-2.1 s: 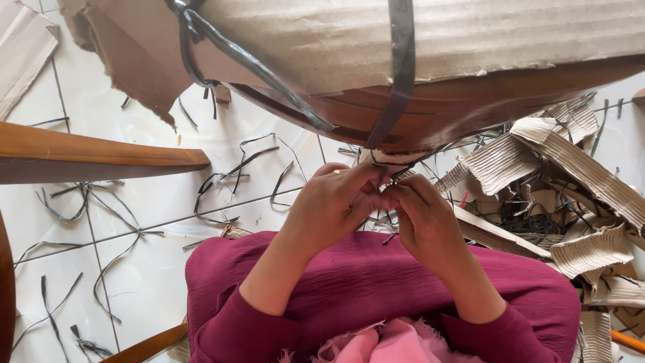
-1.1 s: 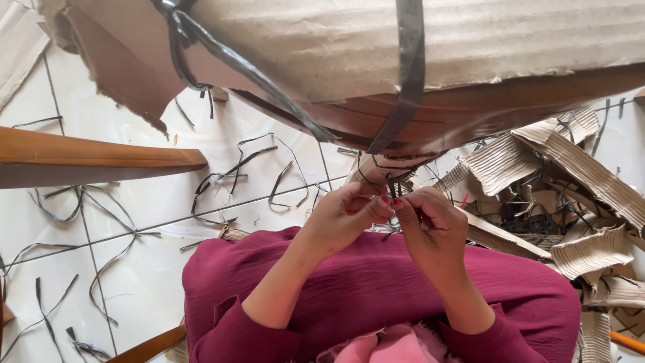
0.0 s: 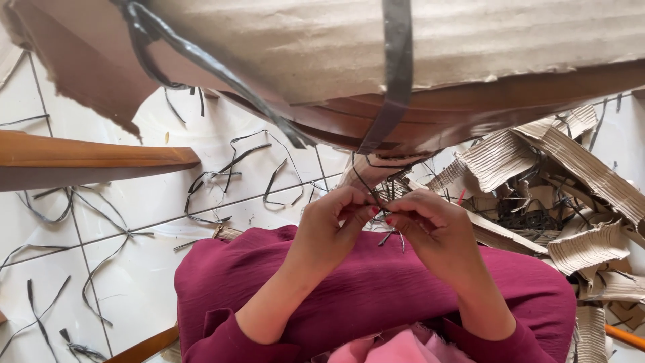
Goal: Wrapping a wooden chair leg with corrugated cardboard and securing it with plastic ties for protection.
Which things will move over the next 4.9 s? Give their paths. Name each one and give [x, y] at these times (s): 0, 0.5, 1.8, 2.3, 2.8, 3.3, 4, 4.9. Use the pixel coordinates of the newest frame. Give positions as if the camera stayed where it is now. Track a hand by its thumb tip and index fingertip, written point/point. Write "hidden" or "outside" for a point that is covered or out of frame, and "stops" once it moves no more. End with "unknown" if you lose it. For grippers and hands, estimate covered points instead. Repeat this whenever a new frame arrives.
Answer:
black plastic tie string: [377, 194] [384, 173] [386, 174] [394, 174] [395, 177] [406, 183] [394, 178] [386, 176]
left hand: [378, 208]/[372, 210] [342, 204]/[342, 212] [360, 195]/[371, 188] [383, 201]/[393, 201] [383, 195]/[395, 180] [386, 186]/[404, 182] [388, 189]/[387, 184] [378, 188]/[366, 181]
right hand: [389, 218]/[387, 213] [416, 161]/[418, 161] [410, 185]/[411, 181] [394, 174]/[398, 174] [397, 178]/[403, 178] [427, 206]/[435, 211] [396, 191]/[391, 191] [398, 183]/[387, 182]

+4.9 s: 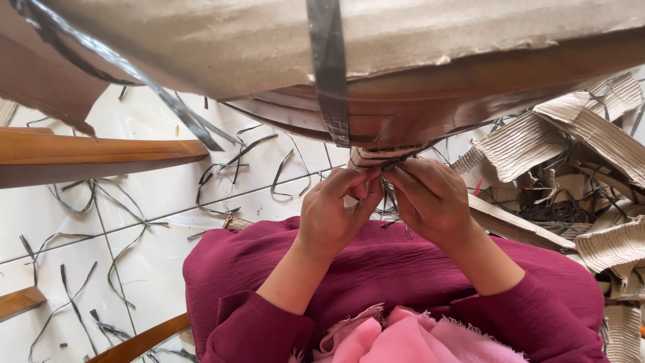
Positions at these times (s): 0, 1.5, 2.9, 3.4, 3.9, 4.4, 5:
black plastic tie string: [386, 166] [392, 164] [387, 164] [376, 171] [382, 180] stops
left hand: [377, 179]/[363, 172] [367, 194]/[351, 191] [348, 155]/[361, 138] [354, 204]/[349, 199] [373, 190]/[378, 189] [369, 190]/[377, 189] [364, 193]/[376, 201]
right hand: [399, 173]/[387, 172] [440, 172]/[464, 135] [402, 151]/[408, 167] [393, 175]/[393, 173] [379, 199]/[376, 199] [378, 185]/[379, 185] [379, 190]/[375, 185]

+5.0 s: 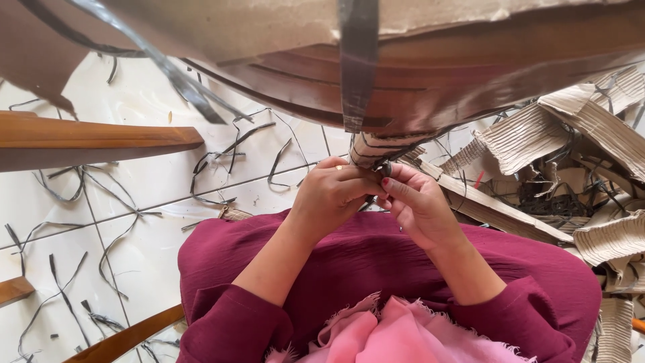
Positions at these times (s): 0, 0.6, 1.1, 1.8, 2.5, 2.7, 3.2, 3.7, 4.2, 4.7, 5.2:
black plastic tie string: [383, 169] [383, 170] [386, 174] [382, 171] [389, 166] [391, 162] [400, 159] [396, 161] stops
left hand: [368, 182]/[380, 191] [369, 191]/[377, 201] [367, 196]/[375, 201] [357, 192]/[365, 185] [352, 193]/[367, 191] [367, 188]/[381, 194] [377, 175]/[391, 173] [383, 173]/[392, 170] [373, 172]/[394, 163] [377, 175]/[388, 163] [376, 168]/[384, 155]
right hand: [384, 180]/[379, 175] [381, 176]/[380, 184] [396, 175]/[394, 174] [411, 190]/[387, 192] [416, 157]/[401, 165] [415, 153]/[399, 164] [422, 169]/[408, 179] [396, 185]/[388, 188] [395, 172]/[392, 175] [396, 169]/[386, 171] [387, 165]/[389, 173]

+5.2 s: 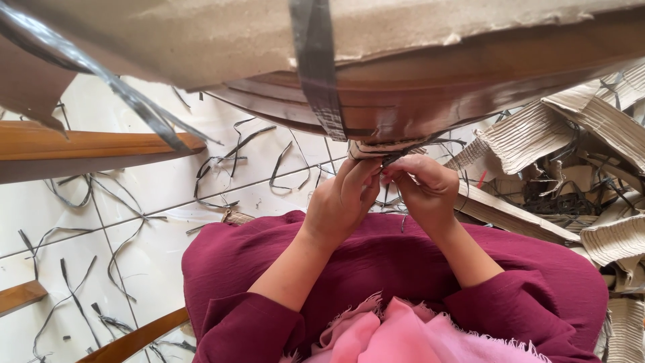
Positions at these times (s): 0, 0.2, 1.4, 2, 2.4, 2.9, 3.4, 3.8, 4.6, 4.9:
left hand: [371, 170]/[378, 157] [370, 170]/[377, 158] [379, 177]/[348, 165] [366, 176]/[344, 164] [363, 176]/[343, 167] [338, 181]/[334, 170] [332, 188]/[330, 175] [333, 189]/[330, 177] [327, 184]/[326, 173] [330, 158]/[325, 150]
right hand: [383, 166]/[386, 174] [391, 165]/[386, 170] [381, 180]/[385, 174] [380, 180]/[402, 165] [396, 166]/[431, 161] [416, 185]/[412, 175] [402, 184]/[404, 178] [423, 188]/[438, 186] [485, 187]/[488, 187] [471, 139]/[474, 138]

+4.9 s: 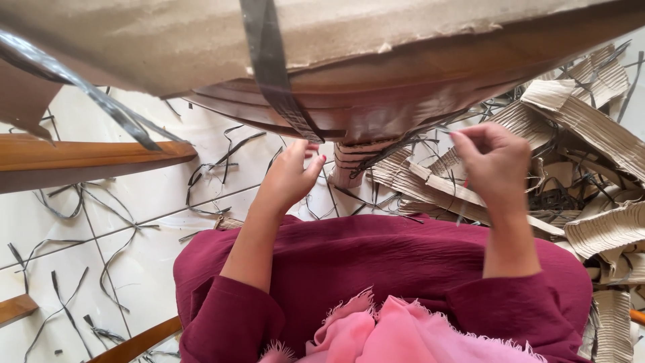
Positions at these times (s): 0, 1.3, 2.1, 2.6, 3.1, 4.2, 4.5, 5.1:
black plastic tie string: [375, 158] [366, 167] [364, 166] [363, 167] stops
left hand: [320, 159]/[315, 151] [324, 176]/[331, 166] [355, 182]/[369, 180] [355, 184]/[363, 185] [350, 184]/[359, 189] [352, 188]/[359, 189] [353, 194]/[365, 195] [353, 191]/[364, 199]
right hand: [455, 137]/[458, 135] [370, 157]/[383, 179] [369, 187]/[369, 189] [361, 184]/[360, 177] [364, 180]/[360, 174] [357, 175]/[361, 173] [357, 178]/[358, 177] [362, 171]/[360, 184]

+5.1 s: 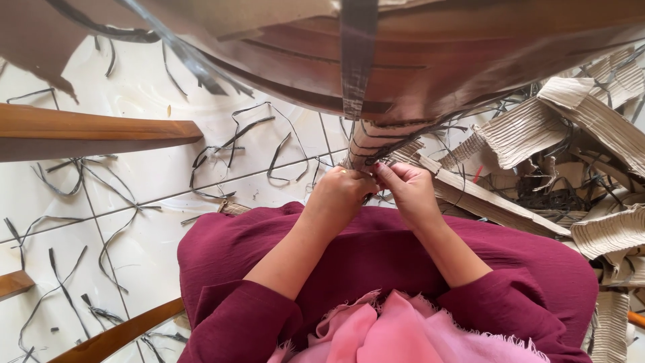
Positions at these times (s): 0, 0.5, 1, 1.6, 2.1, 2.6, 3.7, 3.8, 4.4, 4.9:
left hand: [367, 184]/[378, 193] [360, 190]/[362, 191] [362, 189]/[361, 185] [362, 169]/[372, 166] [383, 175]/[387, 172] [381, 171]/[386, 165] [376, 168]/[383, 164] [376, 168]/[377, 165] [366, 175]/[367, 163] [372, 189]/[366, 171]
right hand: [376, 164]/[372, 177] [388, 170]/[389, 173] [391, 143]/[392, 144] [396, 142]/[394, 148] [392, 154]/[392, 157] [393, 176]/[394, 174] [390, 169]/[387, 161] [386, 167]/[384, 163] [377, 173]/[376, 165] [379, 165]/[378, 165]

